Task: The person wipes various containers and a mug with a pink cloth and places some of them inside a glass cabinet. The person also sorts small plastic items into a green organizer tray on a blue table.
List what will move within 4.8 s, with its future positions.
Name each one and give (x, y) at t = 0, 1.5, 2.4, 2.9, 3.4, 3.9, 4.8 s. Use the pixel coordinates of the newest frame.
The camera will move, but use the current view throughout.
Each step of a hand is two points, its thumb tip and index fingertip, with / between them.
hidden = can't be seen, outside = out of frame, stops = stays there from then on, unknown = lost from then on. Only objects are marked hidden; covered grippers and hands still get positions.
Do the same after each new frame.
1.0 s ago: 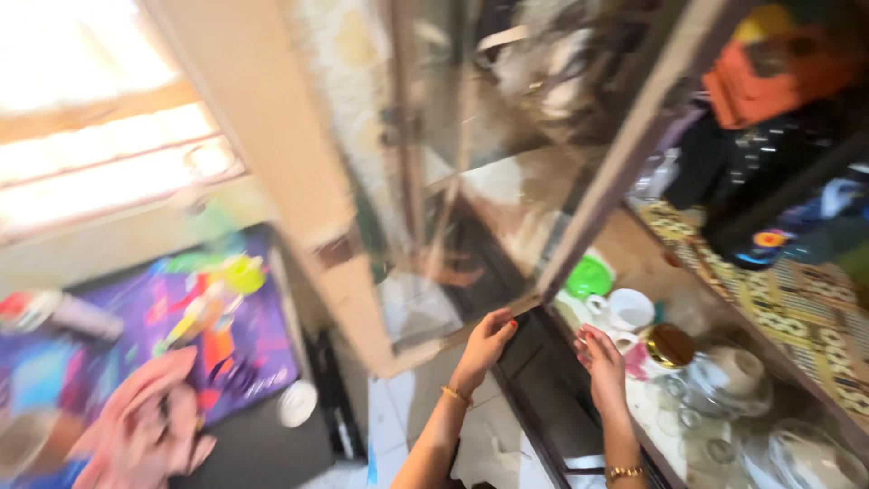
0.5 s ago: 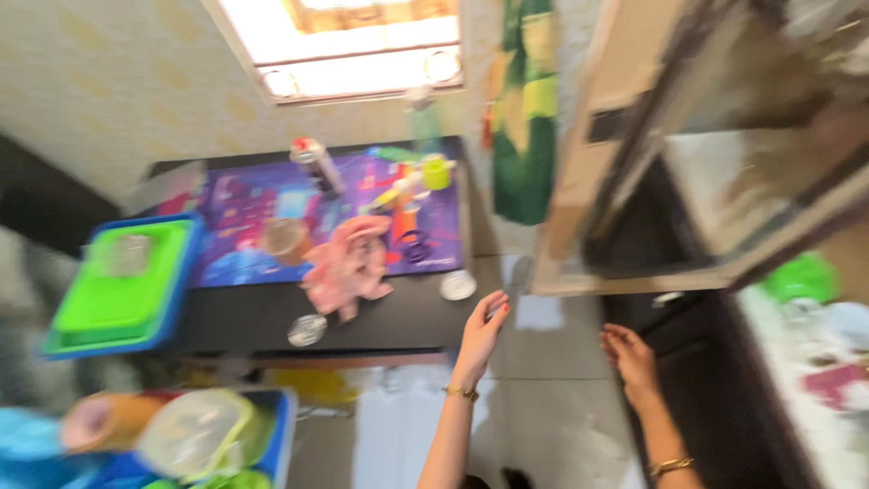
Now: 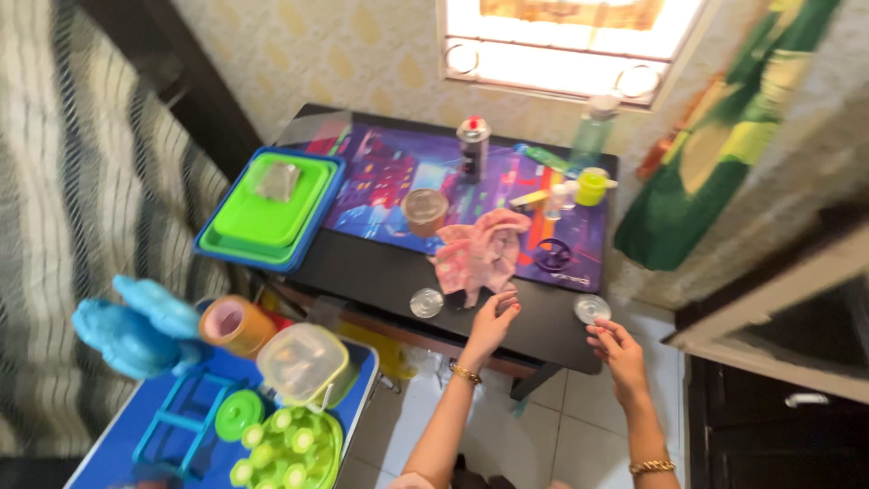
round green lid with knob: (239, 414) (239, 414) (241, 411) (229, 364) (333, 259) (420, 243) (439, 211)
small green plastic bowl: (242, 420) (242, 420) (241, 413) (225, 366) (325, 258) (413, 238) (411, 218)
pink cloth: (479, 253) (479, 253) (479, 253) (479, 253) (479, 253) (479, 253) (495, 217)
left hand: (516, 306)/(514, 293) (260, 436)/(247, 440) (240, 420)/(229, 429) (236, 389)/(213, 393) (330, 281)/(311, 273) (414, 260)/(401, 251) (434, 214)/(426, 211)
right hand: (603, 332)/(597, 323) (283, 348)/(274, 348) (243, 400)/(245, 395) (248, 347)/(241, 335) (357, 250)/(356, 239) (438, 240)/(441, 232) (509, 211)/(505, 204)

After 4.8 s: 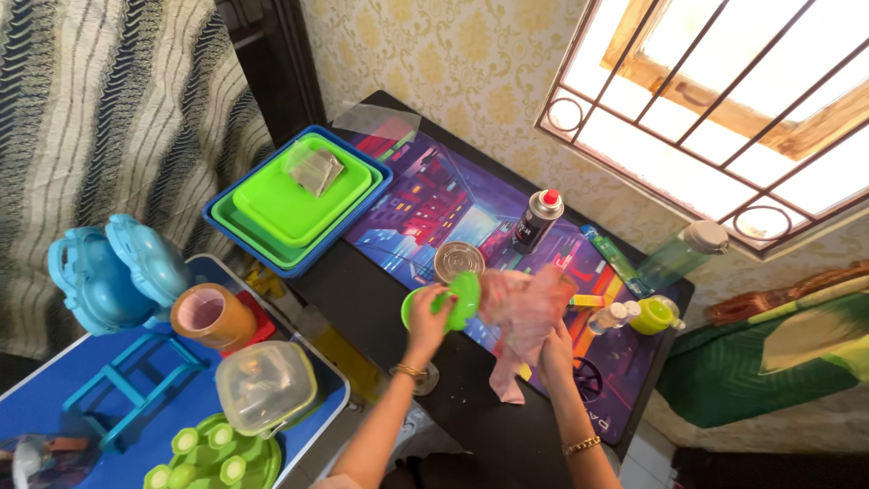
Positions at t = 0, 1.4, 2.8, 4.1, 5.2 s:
round green lid with knob: (462, 299) (474, 295) hidden (492, 324) (482, 305)
pink cloth: (524, 319) (513, 293) (472, 306) (519, 306) (499, 337)
left hand: (454, 297)/(447, 289) (478, 285)/(489, 284) (439, 279)/(468, 268) (477, 301)/(481, 289) (479, 293)/(501, 296)
right hand: (542, 320)/(541, 307) (533, 293)/(530, 304) (465, 314)/(472, 292) (517, 300)/(504, 294) (486, 327)/(485, 313)

